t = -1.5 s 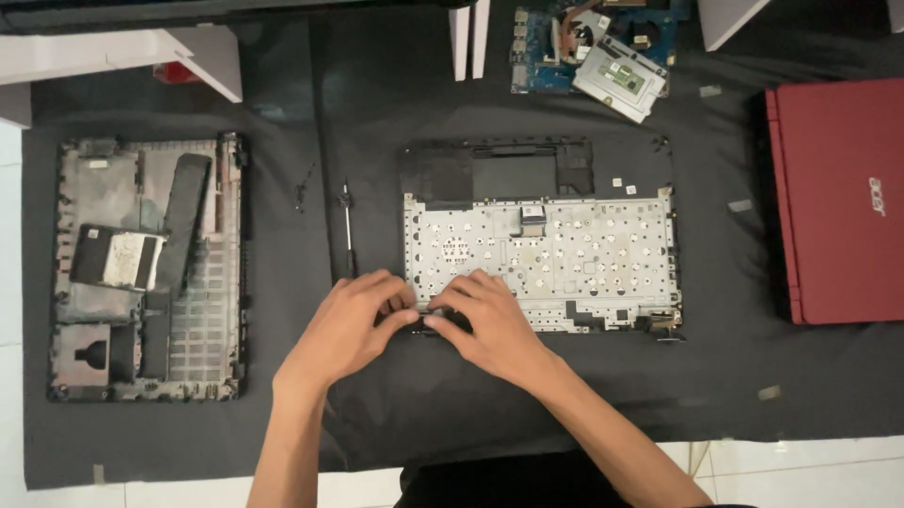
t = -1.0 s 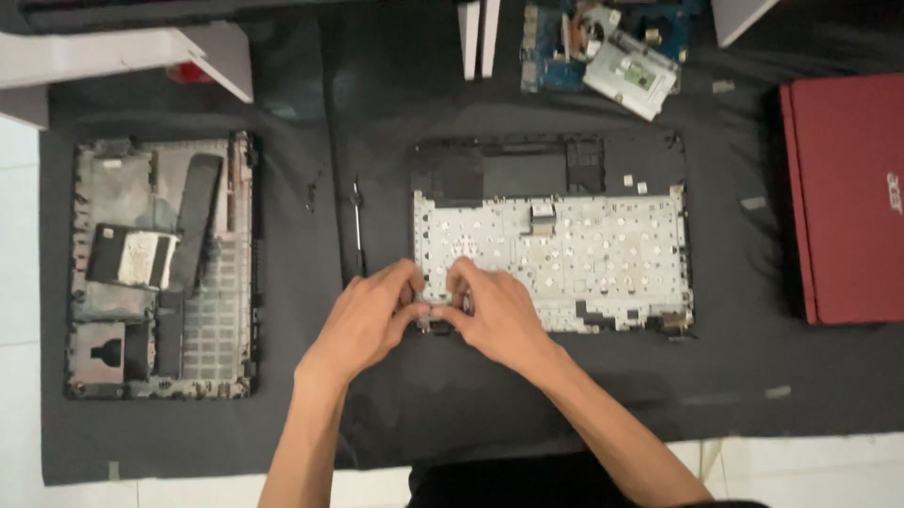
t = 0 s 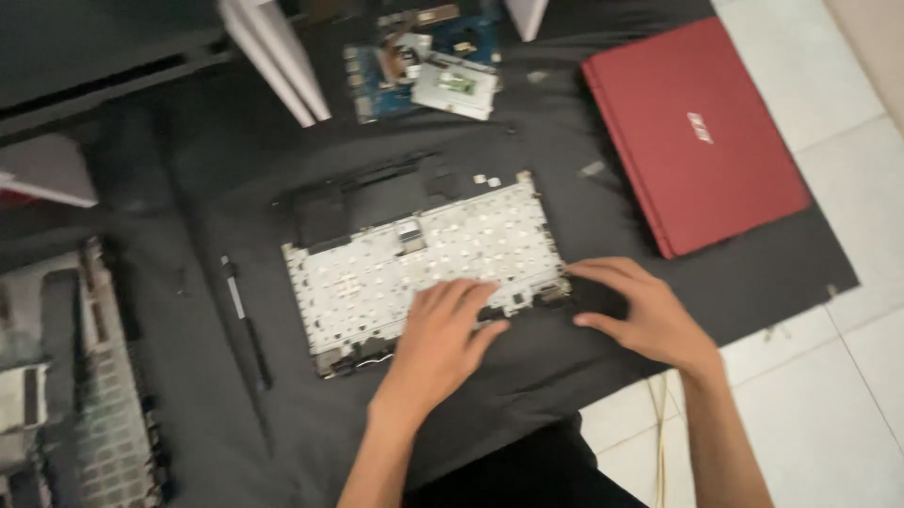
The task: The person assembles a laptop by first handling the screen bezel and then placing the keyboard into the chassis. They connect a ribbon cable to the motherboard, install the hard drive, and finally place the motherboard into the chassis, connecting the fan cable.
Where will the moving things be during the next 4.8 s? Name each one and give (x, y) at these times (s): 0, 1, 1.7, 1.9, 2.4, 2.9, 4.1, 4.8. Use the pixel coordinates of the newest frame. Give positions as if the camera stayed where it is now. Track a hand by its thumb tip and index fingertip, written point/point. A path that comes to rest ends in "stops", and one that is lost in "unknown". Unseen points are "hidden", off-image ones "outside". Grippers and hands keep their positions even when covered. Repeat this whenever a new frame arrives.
left hand: (501, 327)/(493, 287) (557, 311)/(554, 290) (556, 301)/(556, 285) (548, 296)/(552, 292) (546, 290)/(549, 289) (547, 287)/(553, 288) (543, 290)/(550, 265) (378, 305)/(345, 277)
right hand: (579, 323)/(577, 266) (578, 315)/(565, 272) (577, 306)/(564, 271) (571, 300)/(561, 273) (570, 294)/(562, 271) (571, 291)/(565, 271) (565, 289)/(568, 270) (560, 259)/(579, 217)

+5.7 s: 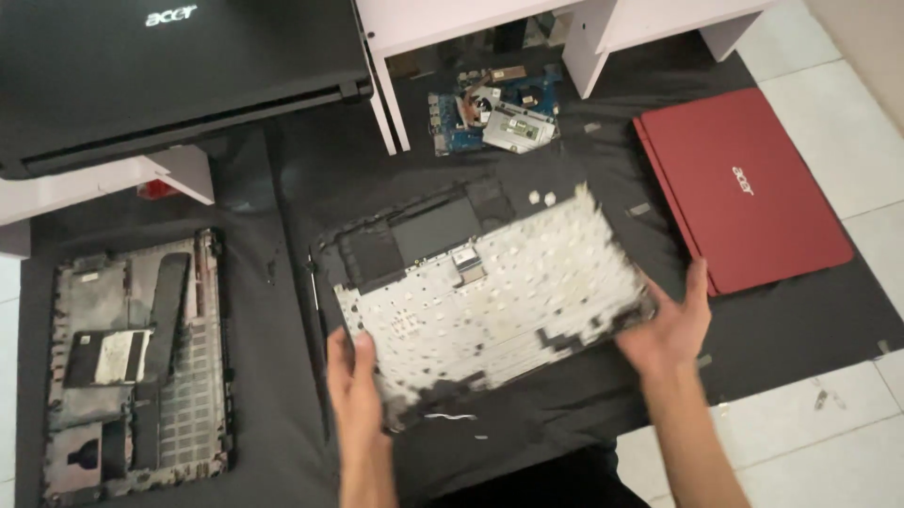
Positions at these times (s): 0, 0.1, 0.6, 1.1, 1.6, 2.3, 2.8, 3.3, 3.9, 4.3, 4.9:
black laptop top case with silver keyboard plate: (477, 289) (496, 276) (554, 348) (518, 308) (505, 313) (472, 274) (472, 270) (471, 265) (470, 255) stops
left hand: (360, 338)/(353, 324) (390, 353)/(374, 347) (394, 378)/(430, 352) (516, 424)/(491, 377) (366, 372)/(382, 366) (364, 334)/(348, 331) (363, 313)/(349, 323) (358, 299)/(349, 306) (425, 262)/(411, 225) (422, 243)/(420, 217) (413, 227)/(417, 211)
right hand: (687, 258)/(606, 261) (704, 278)/(623, 244) (643, 244)/(620, 242) (627, 233)/(601, 224) (614, 222)/(593, 220) (562, 243)/(574, 217) (560, 243)/(575, 216) (557, 234)/(572, 204) (540, 202)/(547, 148) (547, 195)/(541, 158) (530, 182)/(522, 155)

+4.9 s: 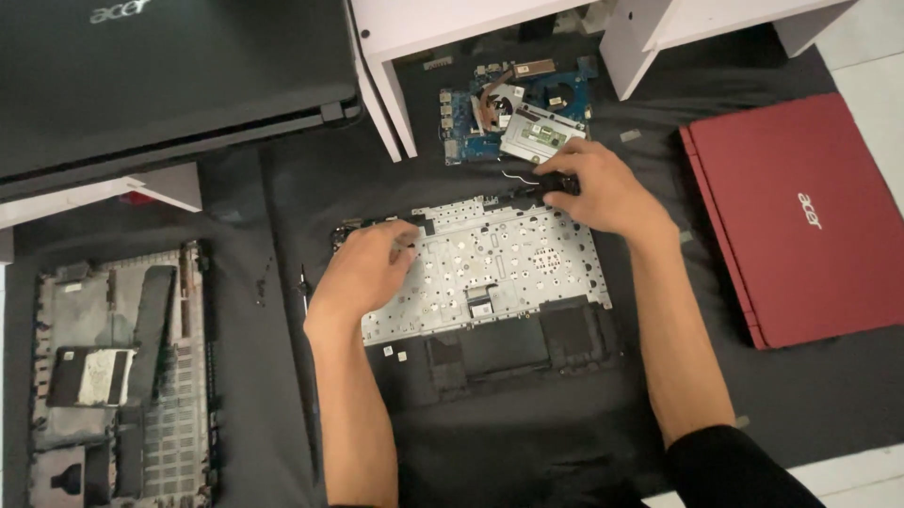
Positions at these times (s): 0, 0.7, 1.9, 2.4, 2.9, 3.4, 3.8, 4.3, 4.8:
left hand: (409, 255)/(414, 235) (512, 189)/(517, 164) (492, 197)/(515, 183) (496, 199)/(515, 181) (502, 195)/(520, 177) (494, 196)/(512, 180) (501, 195)/(517, 181) (511, 200)/(521, 190) (513, 184)/(512, 172)
right hand: (547, 204)/(539, 171) (542, 197)/(532, 176) (535, 187)/(539, 180) (534, 187)/(537, 176) (546, 193)/(531, 185) (549, 194)/(532, 184) (557, 187)/(538, 178) (550, 189)/(537, 181) (544, 190)/(538, 182)

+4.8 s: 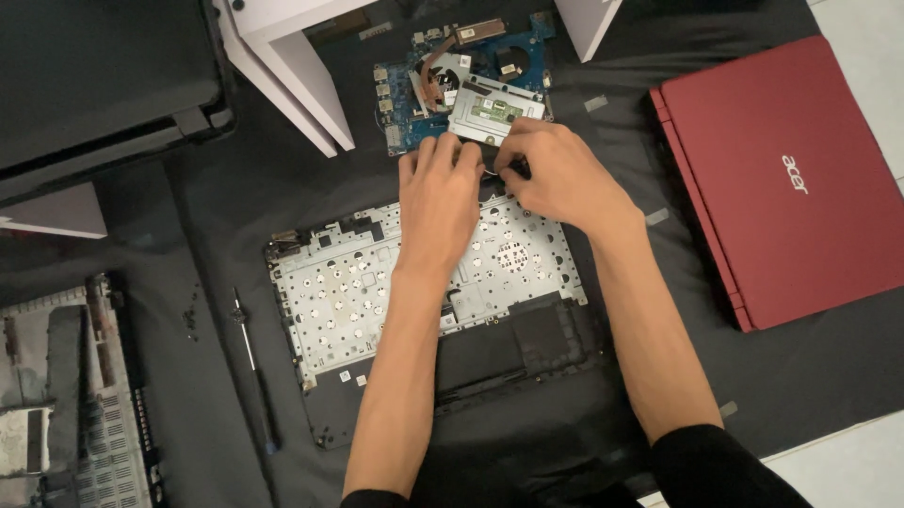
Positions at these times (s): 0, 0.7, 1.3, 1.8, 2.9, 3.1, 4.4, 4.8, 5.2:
left hand: (477, 171)/(475, 157) (466, 184)/(478, 167) (472, 188)/(480, 177) (458, 191)/(473, 166) (471, 172)/(471, 162) (480, 189)/(484, 172) (470, 191)/(487, 171) stops
right hand: (511, 176)/(505, 168) (506, 171)/(503, 162) (508, 176)/(504, 167) (503, 173)/(499, 159) (529, 181)/(502, 171) stops

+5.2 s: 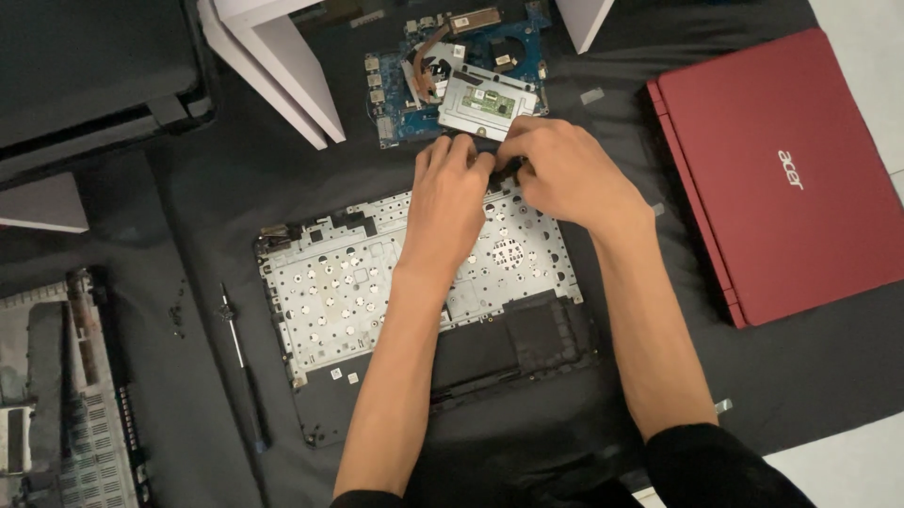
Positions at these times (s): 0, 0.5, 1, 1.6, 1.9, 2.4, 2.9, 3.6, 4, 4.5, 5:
left hand: (469, 188)/(486, 168) (467, 183)/(486, 159) (469, 170)/(479, 162) (466, 171)/(466, 166) (465, 167)/(463, 162) (460, 176)/(462, 170) (449, 178)/(458, 168) (449, 173)/(453, 167) (450, 182)/(458, 168) (430, 186)/(458, 166) (428, 187)/(452, 169)
right hand: (533, 175)/(506, 165) (527, 178)/(497, 167) (526, 176)/(492, 170) (528, 185)/(494, 173) (529, 181)/(493, 175) (528, 183)/(489, 172) (527, 184)/(490, 175) (520, 188)/(490, 174) (520, 189)/(490, 174) (518, 189)/(488, 176) (514, 190)/(488, 166)

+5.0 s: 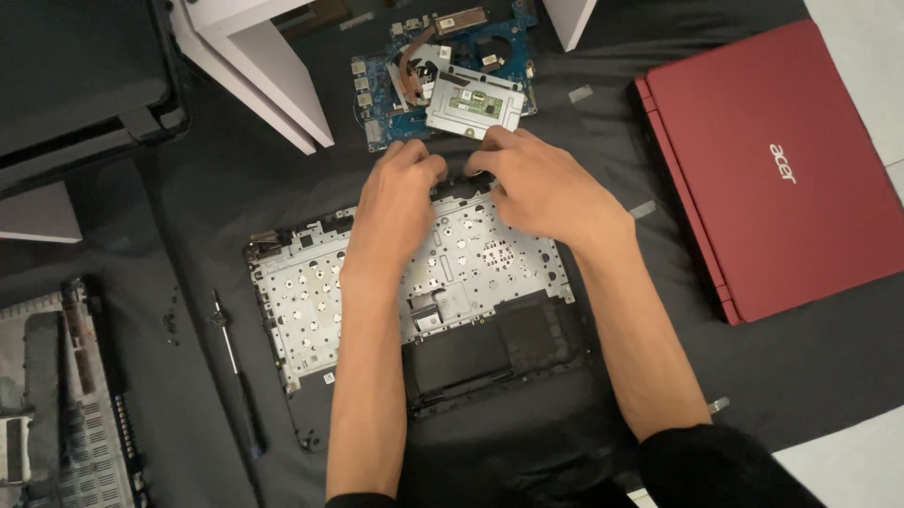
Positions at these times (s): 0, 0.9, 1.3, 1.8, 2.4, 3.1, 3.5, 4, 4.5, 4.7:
silver touchpad module with green circuit board: (475, 103) (475, 103) (475, 103) (475, 103) (477, 101) (469, 111) (440, 226) (457, 313) (447, 364) (447, 367)
left hand: (417, 192)/(440, 173) (410, 190)/(433, 168) (414, 177)/(426, 155) (400, 173)/(404, 164) (362, 167)/(358, 159) (361, 151)/(352, 138) (405, 197)/(407, 196) (417, 291)/(414, 279) (412, 338)/(406, 326) (414, 339)/(412, 332)
right hand: (504, 193)/(477, 169) (491, 196)/(452, 175) (496, 191)/(451, 171) (535, 129)/(534, 83) (496, 141)/(520, 78) (514, 105)/(524, 91) (479, 199)/(483, 182) (484, 273)/(480, 258) (471, 326)/(473, 308) (477, 334)/(478, 319)

